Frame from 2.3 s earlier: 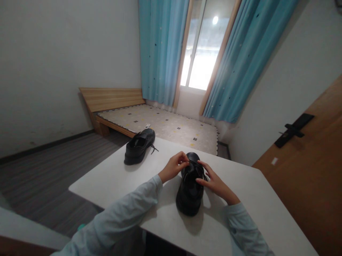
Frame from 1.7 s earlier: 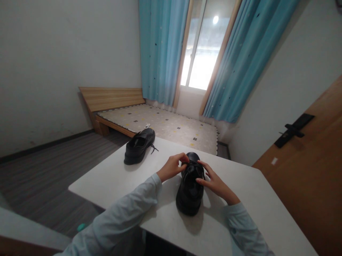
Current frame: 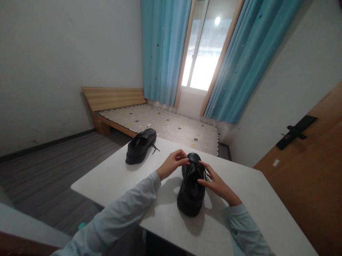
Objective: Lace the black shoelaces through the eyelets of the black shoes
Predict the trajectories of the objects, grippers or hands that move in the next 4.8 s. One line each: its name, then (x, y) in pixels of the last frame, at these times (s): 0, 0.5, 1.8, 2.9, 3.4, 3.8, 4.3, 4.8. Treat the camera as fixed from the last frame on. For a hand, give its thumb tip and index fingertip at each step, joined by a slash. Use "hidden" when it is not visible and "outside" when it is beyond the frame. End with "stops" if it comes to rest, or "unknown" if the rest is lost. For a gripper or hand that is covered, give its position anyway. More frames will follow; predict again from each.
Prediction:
black shoelace: (192, 164) (190, 163) (206, 175) stops
left hand: (191, 160)/(185, 160) (186, 164)/(186, 163) (192, 173)/(192, 160) (192, 178)/(193, 160) stops
right hand: (198, 179)/(199, 163) (198, 179)/(199, 162) (205, 168)/(202, 166) (202, 165)/(203, 168) (203, 164)/(205, 165) (205, 165)/(207, 163) (205, 168)/(204, 165) (206, 168)/(207, 170)

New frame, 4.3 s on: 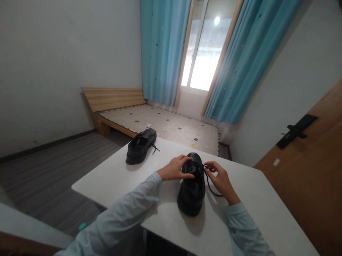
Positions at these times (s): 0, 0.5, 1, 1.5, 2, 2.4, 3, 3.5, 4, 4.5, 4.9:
left hand: (194, 178)/(194, 160) (193, 179)/(193, 160) (193, 178)/(193, 160) (194, 179)/(194, 159) (193, 178)/(193, 158) (193, 178)/(192, 154) (193, 178)/(193, 158) (193, 178)/(193, 158) (189, 163)/(187, 160) stops
right hand: (206, 168)/(204, 166) (207, 168)/(208, 170) (216, 165)/(216, 164) (222, 161)/(220, 164) (222, 161)/(219, 164) (220, 162)/(219, 164) (220, 162)/(222, 165) (215, 164)/(215, 164) (201, 175)/(202, 163) stops

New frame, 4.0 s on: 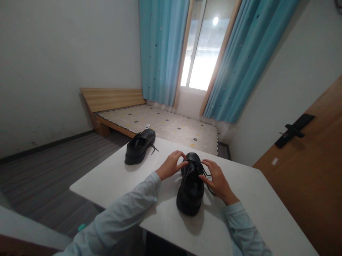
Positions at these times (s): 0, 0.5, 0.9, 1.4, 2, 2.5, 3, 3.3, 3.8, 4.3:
black shoelace: (206, 174) (206, 174) (205, 172) (204, 172) (204, 172) (205, 172) (204, 170) (204, 170) (202, 167) (198, 164)
left hand: (188, 163)/(186, 160) (188, 163)/(187, 162) (188, 162)/(187, 163) (187, 160)/(186, 161) (190, 163)/(186, 161) (189, 162)/(187, 162) (189, 160)/(187, 161) (187, 158)/(186, 157) (186, 163)/(187, 158) (182, 160)/(183, 156)

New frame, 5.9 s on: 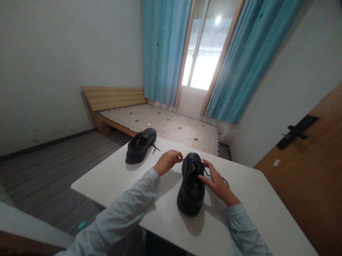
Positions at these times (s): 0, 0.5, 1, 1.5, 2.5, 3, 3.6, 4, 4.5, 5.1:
black shoelace: (191, 161) (190, 159) (192, 160) (200, 163) (209, 171) (215, 169) (210, 173) (210, 173) (208, 173) (207, 173)
left hand: (181, 161)/(183, 160) (178, 154)/(180, 154) (183, 158)/(183, 155) (190, 163)/(190, 159) (192, 165)/(194, 160) (187, 160)/(187, 159) stops
right hand: (199, 176)/(202, 160) (200, 176)/(203, 160) (201, 176)/(203, 161) (201, 173)/(200, 159) (207, 168)/(204, 165) (223, 164)/(220, 158) (215, 170)/(213, 159) (200, 171)/(203, 159) (198, 173)/(201, 160) (197, 173)/(201, 164)

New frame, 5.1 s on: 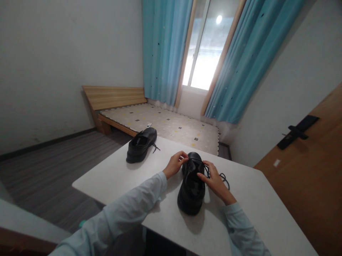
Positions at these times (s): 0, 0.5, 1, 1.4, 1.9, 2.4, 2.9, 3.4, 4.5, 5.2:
black shoelace: (208, 172) (208, 172) (207, 169) (203, 167) (199, 163) (191, 159) (186, 153) (181, 149) hidden (182, 156)
left hand: (188, 159)/(188, 159) (187, 157)/(187, 158) (186, 153)/(185, 155) (186, 155)/(186, 156) (182, 160)/(183, 159) (177, 154)/(178, 154) (174, 147)/(174, 147) (171, 141)/(172, 143) unknown
right hand: (198, 172)/(202, 163) (198, 172)/(203, 163) (198, 173)/(205, 158) stops

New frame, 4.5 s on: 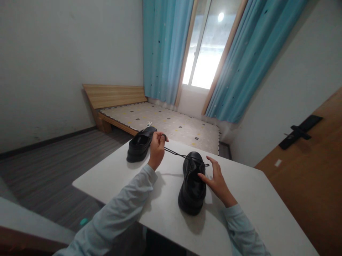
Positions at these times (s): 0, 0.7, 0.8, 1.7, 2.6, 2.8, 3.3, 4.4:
black shoelace: hidden (182, 155) (182, 157) (182, 155) (170, 147) (168, 146) (178, 155) (167, 143)
right hand: (199, 172)/(207, 157) (199, 172)/(205, 157) (199, 172)/(205, 157) (199, 172)/(200, 162) (200, 173)/(202, 163) unknown

